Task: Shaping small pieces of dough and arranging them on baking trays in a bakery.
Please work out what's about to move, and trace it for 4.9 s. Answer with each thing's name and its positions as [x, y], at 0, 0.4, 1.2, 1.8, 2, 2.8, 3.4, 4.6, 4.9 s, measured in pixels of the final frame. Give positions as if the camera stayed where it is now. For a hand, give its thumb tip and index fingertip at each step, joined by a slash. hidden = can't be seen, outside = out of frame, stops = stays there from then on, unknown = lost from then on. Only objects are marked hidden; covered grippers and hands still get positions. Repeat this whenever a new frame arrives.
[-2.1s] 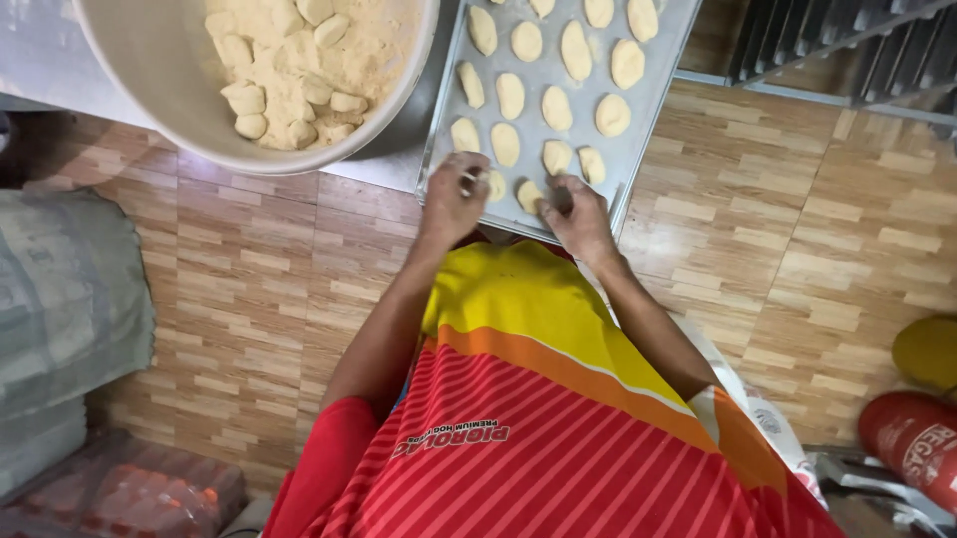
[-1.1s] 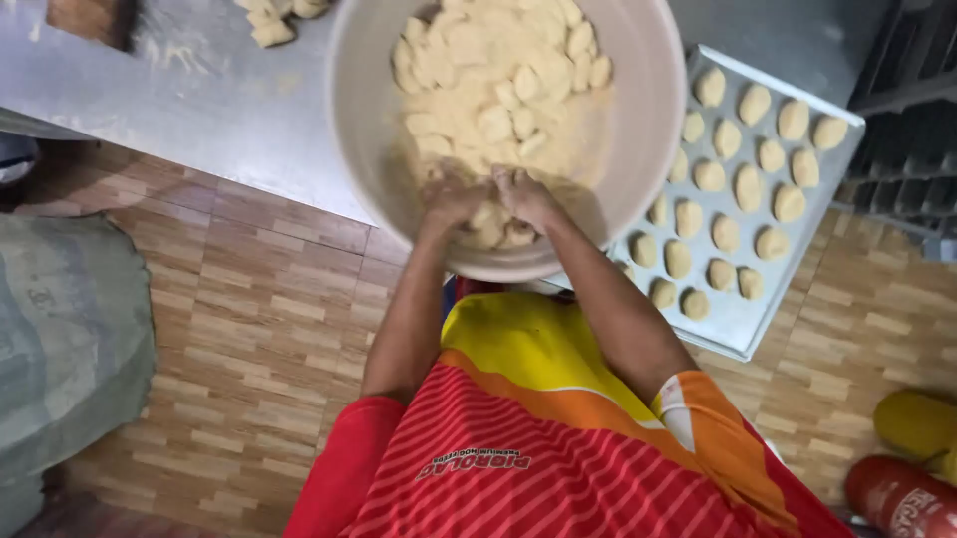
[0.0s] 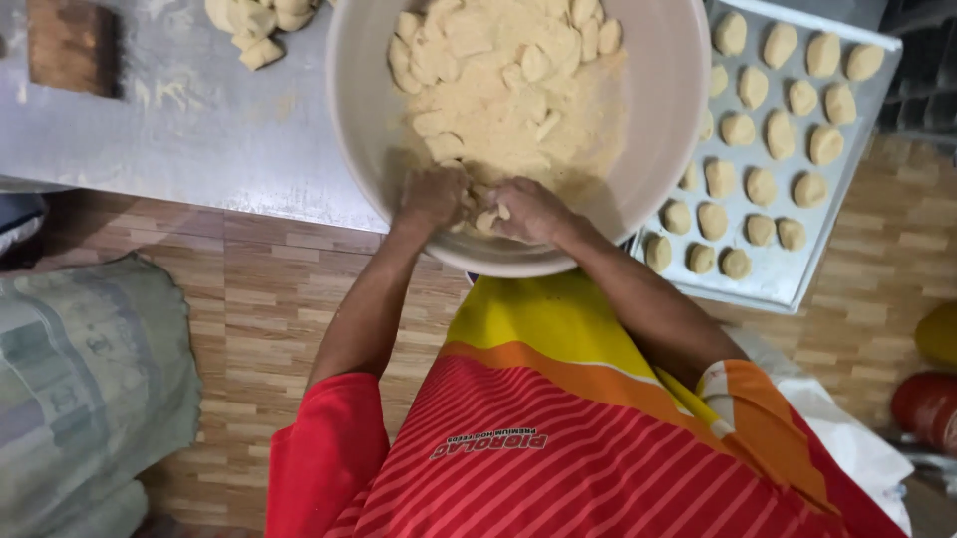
metal tray of raw dough pieces: [766, 157] [766, 157] [766, 157] [766, 157] [766, 157] [755, 163] [737, 181] outside outside
small handful of dough pieces: [461, 206] [493, 160] [577, 204] [744, 226] [692, 247] hidden hidden hidden hidden
small handful of dough pieces: [493, 214] [571, 152] [656, 140] [766, 269] stops
left hand: [462, 210]/[466, 190] [495, 151]/[495, 153] [581, 194]/[567, 201] [748, 217]/[739, 218] [692, 236]/[689, 237] [643, 258]/[635, 238] [659, 233]/[637, 228] outside outside
right hand: [494, 229]/[493, 215] [596, 170]/[594, 146] [734, 165]/[742, 144] [795, 275]/[798, 264] [785, 274]/[790, 267] [810, 294]/[811, 293] [826, 279]/[806, 276] outside outside

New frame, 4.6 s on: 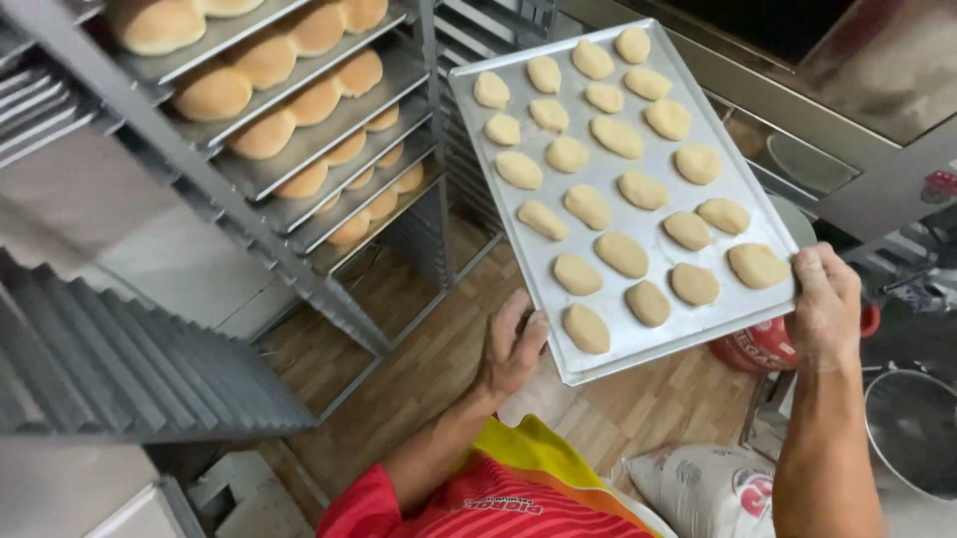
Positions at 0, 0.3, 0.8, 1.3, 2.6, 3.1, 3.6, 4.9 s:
metal tray of raw dough pieces: [621, 194] [607, 100] [563, 30] [481, 10] outside stops
tray of baked buns: hidden hidden hidden hidden outside outside [595, 289] outside
left hand: [540, 318]/[529, 333] [558, 200]/[550, 214] [534, 121]/[539, 123] [502, 309]/[498, 296] [310, 306]/[331, 302] outside [424, 344]/[435, 299] [81, 490]/[137, 447]
right hand: [802, 249]/[795, 273] [771, 126]/[767, 146] [670, 19]/[673, 29] outside outside outside unknown

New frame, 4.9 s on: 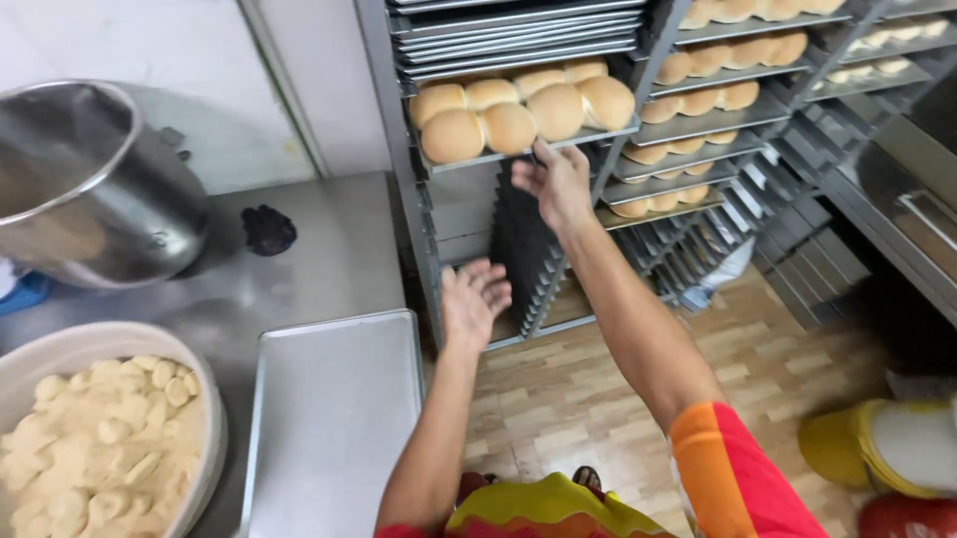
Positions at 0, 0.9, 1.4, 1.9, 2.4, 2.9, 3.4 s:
tray of baked buns: [520, 112] [499, 97] stops
tray of baked buns: hidden outside outside [883, 317] [604, 318] [565, 230] [548, 143]
left hand: [445, 267]/[483, 262] [565, 252]/[596, 256] [774, 2]/outside [755, 321]/[787, 272] [495, 365]/[542, 308] [480, 287]/[518, 272] [464, 331]/[489, 317]
right hand: [540, 143]/[541, 148] outside outside unknown

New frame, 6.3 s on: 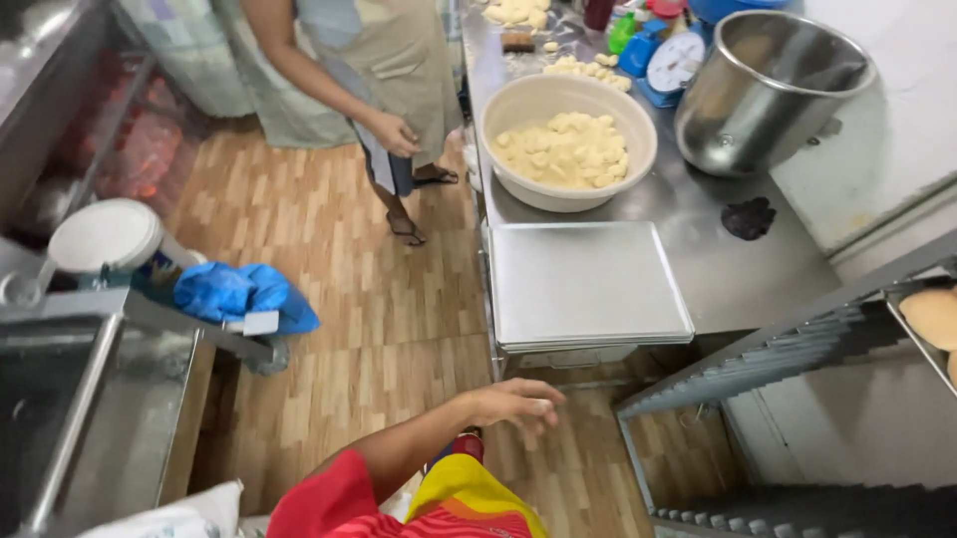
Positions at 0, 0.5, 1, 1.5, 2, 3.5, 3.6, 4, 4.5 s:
tray of baked buns: hidden hidden outside [704, 532] outside hidden hidden hidden [915, 425]
left hand: [551, 409]/[563, 402] [591, 388]/[630, 399] [636, 416]/[721, 502] [608, 345]/[646, 386] [658, 387]/[698, 412] [456, 262]/[487, 275] [460, 252]/[491, 267] [480, 231]/[502, 250] [513, 229]/[525, 257]

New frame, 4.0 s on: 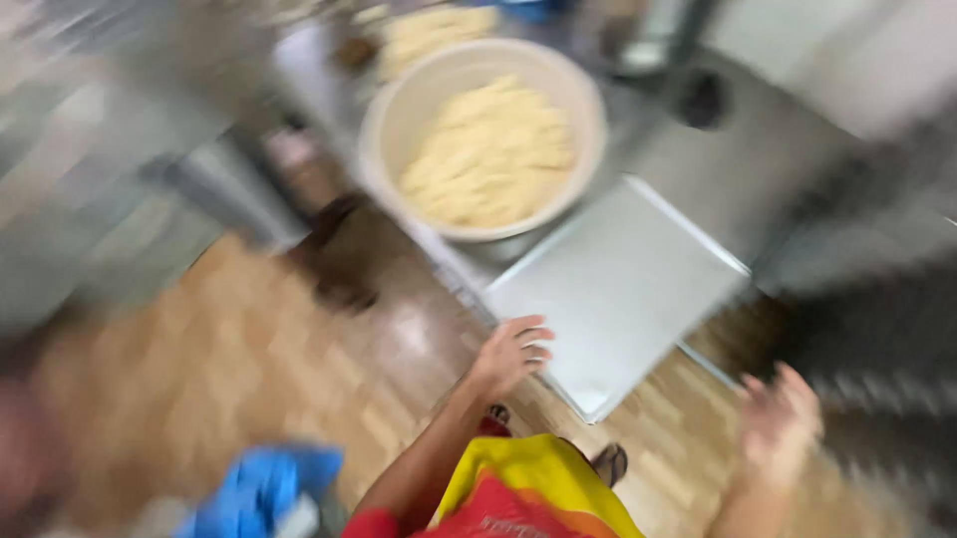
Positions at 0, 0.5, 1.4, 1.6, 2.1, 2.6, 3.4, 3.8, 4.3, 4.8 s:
left hand: [511, 323]/[543, 323] [550, 302]/[580, 320] [762, 435]/[771, 434] [912, 454]/[913, 455] outside outside [874, 350]/[897, 356] [847, 283]/[872, 301] [613, 332]/[637, 325] [585, 316]/[614, 317]
right hand: [782, 389]/[787, 371] [842, 492]/[856, 482] outside outside outside outside outside [864, 463]/[870, 447] outside [851, 291]/[875, 285]

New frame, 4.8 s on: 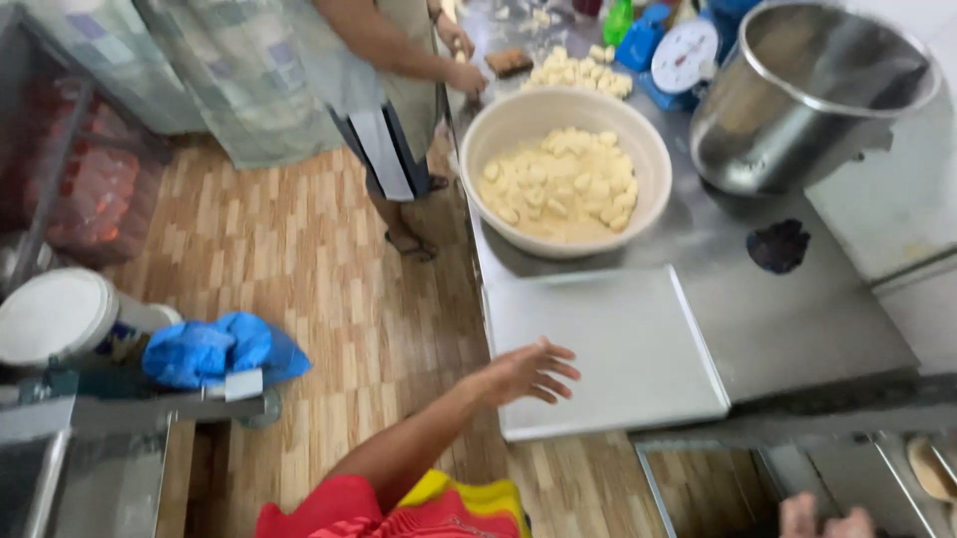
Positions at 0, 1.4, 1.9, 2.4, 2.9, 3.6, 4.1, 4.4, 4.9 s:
bunch of crumb-coated dough pieces: hidden [533, 186] [537, 157] [518, 192] [539, 175] [527, 211] [497, 190] [522, 154] [537, 180]
left hand: [543, 337]/[570, 359] [531, 159]/[521, 163] [553, 153]/[550, 159] [522, 175]/[518, 169] [537, 167]/[547, 167] [535, 199]/[544, 197] [504, 187]/[503, 192] [524, 158]/[531, 164] [540, 171]/[540, 172]
right hand: [819, 489]/[846, 498] [582, 196]/[588, 214] [565, 138]/[565, 156] [558, 196]/[567, 202] [551, 186]/[559, 195] [546, 223]/[552, 224] [493, 196]/[501, 202] [522, 163]/[529, 169] [551, 189]/[554, 191]

